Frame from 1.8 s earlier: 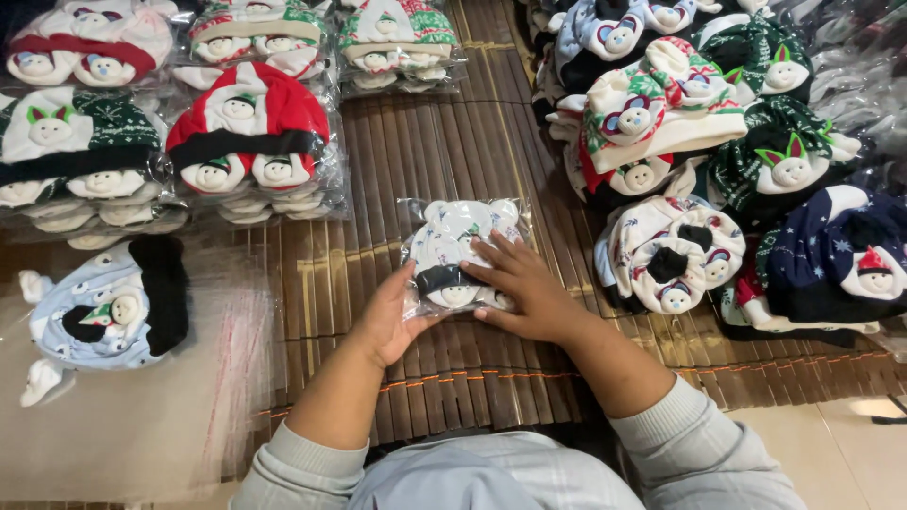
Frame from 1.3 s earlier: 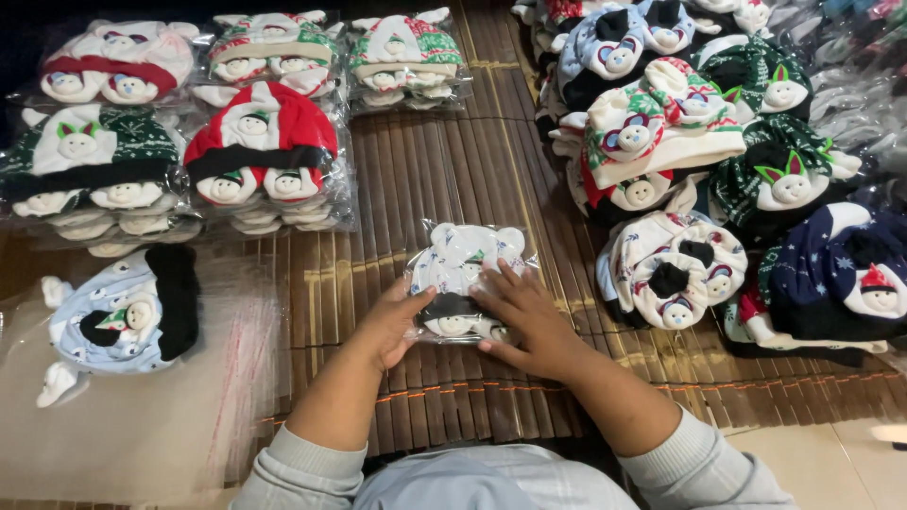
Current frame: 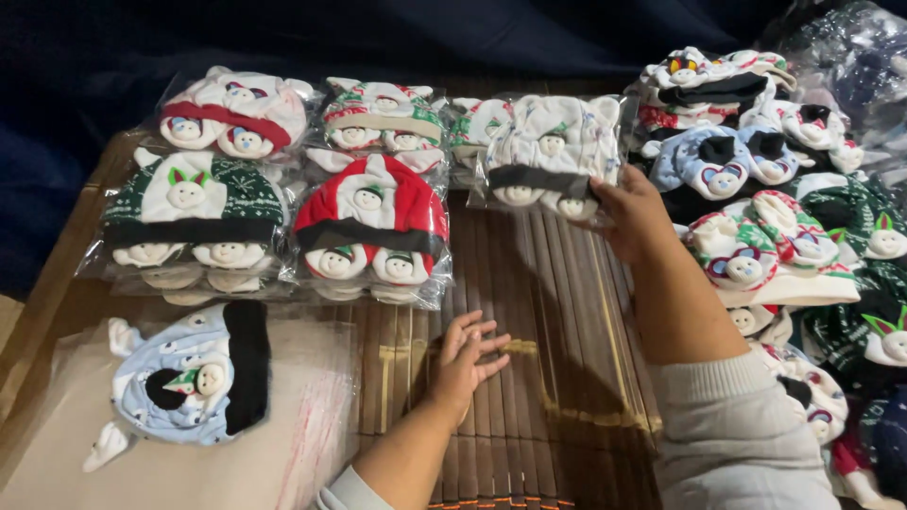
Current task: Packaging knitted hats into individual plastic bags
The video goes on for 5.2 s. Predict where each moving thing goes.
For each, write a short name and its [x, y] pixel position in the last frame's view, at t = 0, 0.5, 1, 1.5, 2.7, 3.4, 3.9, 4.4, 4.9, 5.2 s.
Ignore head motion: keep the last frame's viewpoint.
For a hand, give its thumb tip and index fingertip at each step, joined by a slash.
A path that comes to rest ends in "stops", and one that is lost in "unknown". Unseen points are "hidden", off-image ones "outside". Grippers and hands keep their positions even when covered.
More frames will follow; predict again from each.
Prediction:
bagged white hat set with snowman face: [553, 156] [509, 123] [501, 120] [503, 123] [494, 119] stops
white patterned hat with ears and black brim: [787, 380] [787, 380] [787, 380] [787, 380] [787, 380] [759, 369] [778, 359] [606, 319] [533, 336] [525, 361]
white bootie with mouse face: [801, 404] [801, 404] [801, 404] [801, 404] [801, 404] [777, 415] [793, 405] [600, 350] [525, 366] [504, 362]
white bootie with mouse face: [803, 406] [803, 406] [803, 406] [803, 406] [803, 406] [780, 377] [801, 374] [636, 339] [564, 351] [556, 363]
left hand: [474, 334]/[476, 313] [490, 343]/[491, 319] [489, 345]/[492, 322] [491, 348]/[495, 326] [543, 368]/[548, 357] [703, 404]/[675, 380] [733, 369]/[713, 353] [549, 310]/[541, 294] [531, 408]/[525, 340] [497, 377]/[495, 334]
right hand: [592, 175]/[603, 158] [545, 130]/[546, 117] [492, 185]/[470, 128] [495, 170]/[471, 131] [834, 392]/[850, 372] [772, 391]/[800, 387] [779, 390]/[808, 383] [613, 354]/[637, 305] [549, 405]/[546, 352] [575, 388]/[564, 355]

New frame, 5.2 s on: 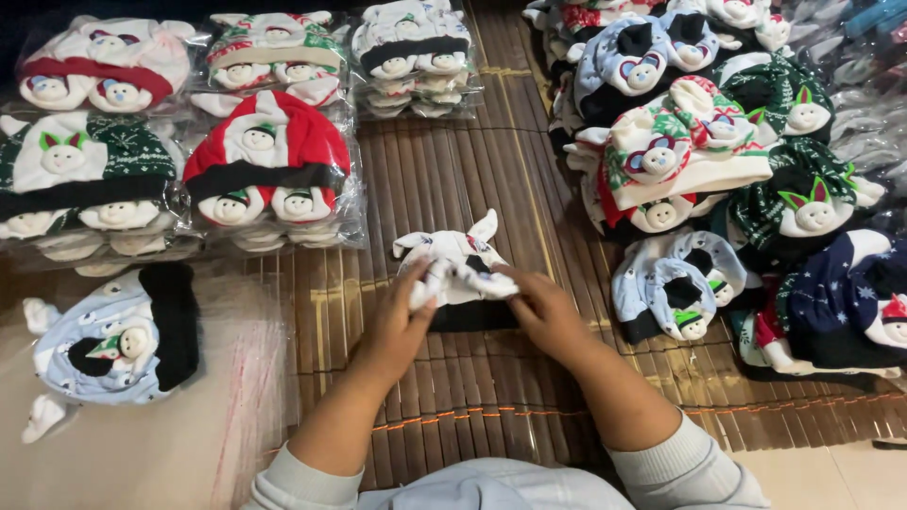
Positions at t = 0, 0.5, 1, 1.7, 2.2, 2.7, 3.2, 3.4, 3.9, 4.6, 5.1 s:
white bootie with mouse face: [429, 283] [356, 290] stops
white bootie with mouse face: [489, 280] [557, 268] [559, 264] [559, 264] [559, 264] [561, 255] [562, 260] [562, 256] [574, 264] [486, 300] [494, 314]
left hand: [433, 301]/[427, 261] [360, 330]/[383, 300] [429, 253]/[425, 224] [440, 243]/[438, 213] [465, 219]/[458, 213] [489, 270]/[467, 256] [448, 334]/[463, 287] [435, 312]/[449, 287] [461, 293]/[464, 273] [467, 271]/[476, 258] [469, 296]/[482, 276]
right hand: [513, 304]/[500, 274] [582, 306]/[560, 267] [462, 330]/[453, 297] [469, 334]/[468, 326] [468, 332]/[474, 329] [521, 307]/[526, 263] [558, 303]/[546, 259] [566, 300]/[557, 259] [589, 269]/[594, 255] [472, 328]/[466, 315] [511, 324]/[500, 303]

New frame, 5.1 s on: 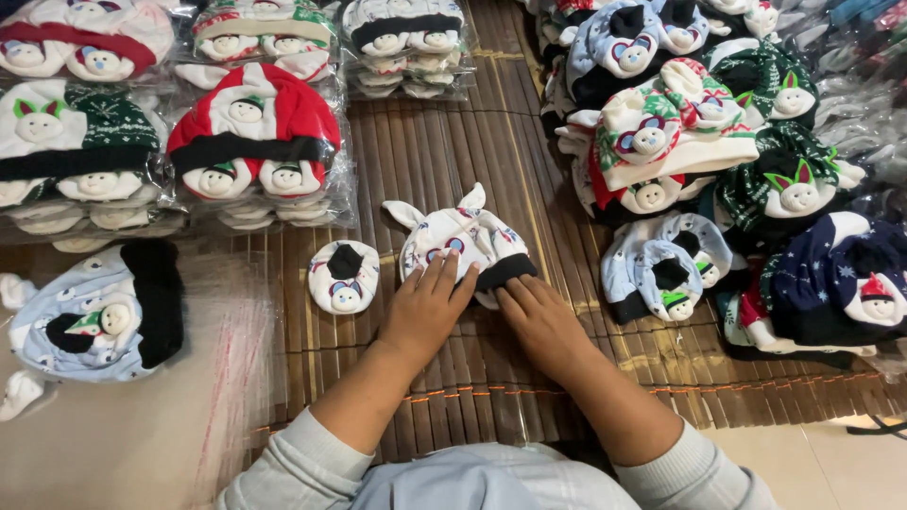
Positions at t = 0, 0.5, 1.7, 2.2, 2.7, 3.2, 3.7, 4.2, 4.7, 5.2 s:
white patterned hat with ears and black brim: [465, 252] [464, 254] [469, 256] [453, 251] [456, 251] [452, 255] [452, 257] stops
white bootie with mouse face: [344, 276] [344, 276] [342, 262] [520, 239] [445, 291] [433, 307] [439, 321] stops
left hand: [465, 281]/[478, 261] [446, 289]/[461, 265] [460, 311]/[466, 275] [447, 288]/[439, 281] [431, 271]/[425, 265] [410, 299]/[422, 287] [412, 302]/[422, 293] [420, 302]/[426, 294] [420, 300]/[422, 304] [408, 305]/[417, 281]
right hand: [506, 309]/[496, 288] [518, 300]/[510, 279] [355, 291]/[341, 263] [520, 273]/[532, 252] [437, 329]/[425, 303] [428, 329]/[423, 302] [485, 319]/[473, 300] [501, 303]/[497, 285] [505, 311]/[501, 303] [497, 301]/[500, 291]

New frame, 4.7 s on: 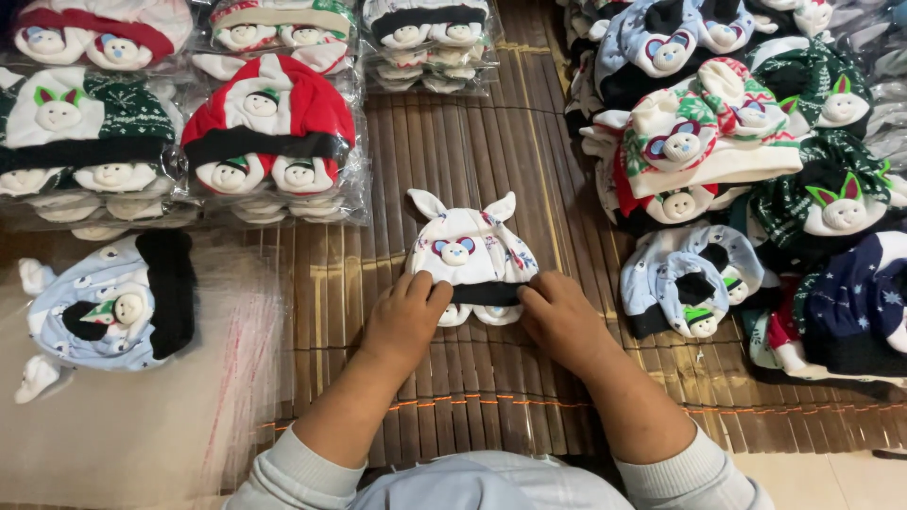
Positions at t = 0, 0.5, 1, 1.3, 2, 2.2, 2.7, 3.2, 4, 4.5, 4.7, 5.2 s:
clear plastic bag: hidden hidden hidden hidden hidden hidden hidden hidden [84, 414] [106, 410] [188, 398] [335, 369]
left hand: [439, 288]/[440, 293] [427, 293]/[436, 270] [433, 287]/[447, 279] [448, 303]/[454, 278] [466, 254]/[463, 207] [464, 256]/[463, 206] [456, 280]/[447, 237] [222, 393]/[186, 391] [213, 391]/[208, 380] [196, 358]/[192, 323] [213, 361]/[205, 320] [369, 357]/[352, 316]
right hand: [524, 304]/[520, 295] [516, 294]/[520, 284] [524, 296]/[527, 291] [530, 311]/[535, 291] [473, 253]/[476, 212] [471, 254]/[476, 212] [475, 262]/[479, 217] [480, 265]/[481, 224] [241, 382]/[205, 356] [251, 342]/[245, 355] [306, 328]/[304, 345] [457, 312]/[434, 316]

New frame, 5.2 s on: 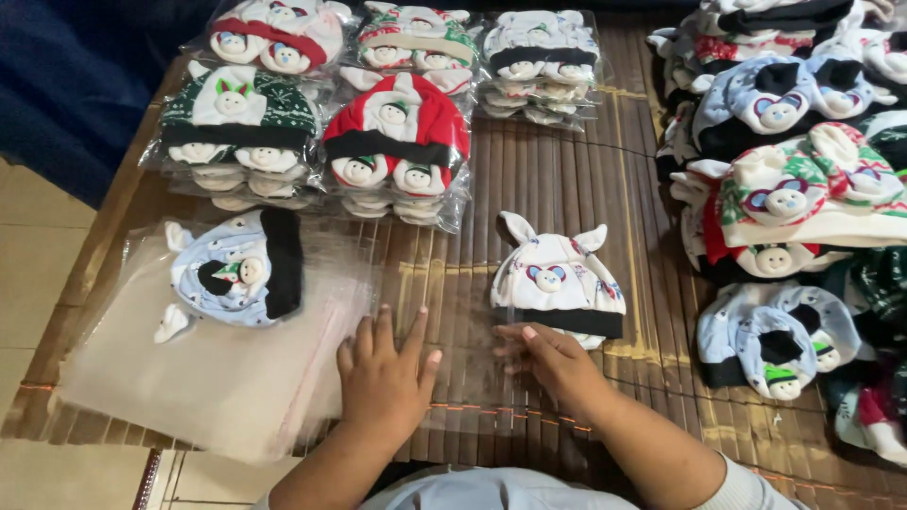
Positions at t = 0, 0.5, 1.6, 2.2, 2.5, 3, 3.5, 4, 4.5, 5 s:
white patterned hat with ears and black brim: [558, 285] [557, 281] [621, 289] [634, 281] [634, 279] [641, 269] [645, 268] [648, 274] [678, 259] [668, 260]
white bootie with mouse face: [585, 340] [585, 340] [665, 334] [673, 332] hidden hidden hidden hidden hidden hidden
clear plastic bag: [411, 361] [460, 349] [482, 337] [482, 328] [482, 328] [482, 328] [482, 328] [471, 325] [529, 268] [528, 228]
left hand: [437, 358]/[426, 316] [483, 333]/[463, 295] [509, 345]/[522, 327] [594, 309]/[616, 299] [618, 312]/[630, 304] [648, 309]/[650, 289] [638, 304]/[636, 281] [500, 364]/[489, 314] [572, 318]/[567, 272] [573, 275]/[569, 232]
right hand: [528, 328]/[503, 329] [608, 286]/[633, 283] [649, 291]/[675, 276] [638, 297]/[675, 278] [637, 293]/[684, 253] [647, 304]/[662, 273] [631, 321]/[646, 275] [650, 316]/[666, 278] [668, 295]/[690, 268] [660, 297]/[681, 267]

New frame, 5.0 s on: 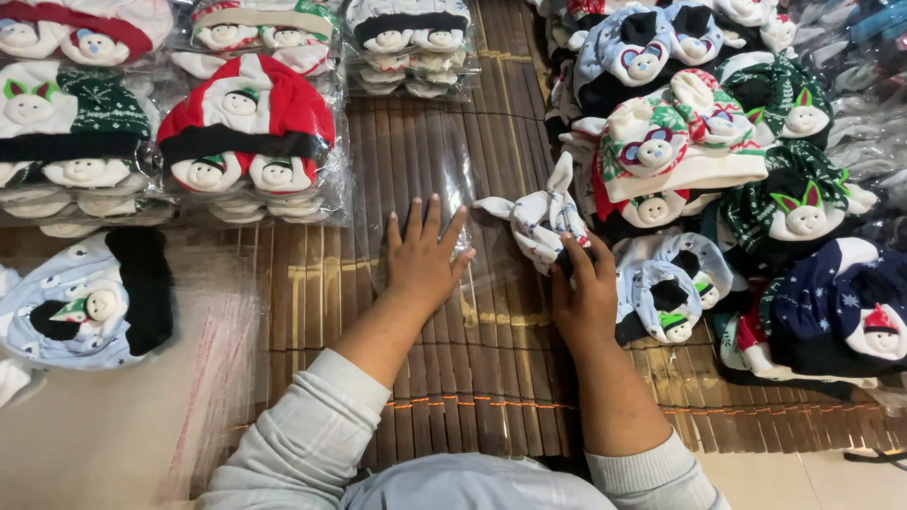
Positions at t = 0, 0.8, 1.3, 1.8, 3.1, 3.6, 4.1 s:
white patterned hat with ears and black brim: [550, 229] [552, 227] [553, 225] [553, 223] [512, 327] [518, 327] [511, 320]
clear plastic bag: [414, 213] [410, 206] [411, 199] [411, 199] [422, 208] [433, 205] [435, 198]
left hand: [471, 253]/[461, 210] [461, 303]/[454, 281] [459, 281]/[468, 279] [469, 294]/[461, 291] [439, 279]/[452, 245] [442, 260]/[460, 237] [469, 276]/[487, 261]
right hand: [551, 265]/[564, 234] [554, 262]/[567, 232] [554, 260]/[568, 231] [555, 259]/[570, 230] [566, 375]/[562, 326] [550, 341]/[548, 305] [531, 330]/[534, 295]

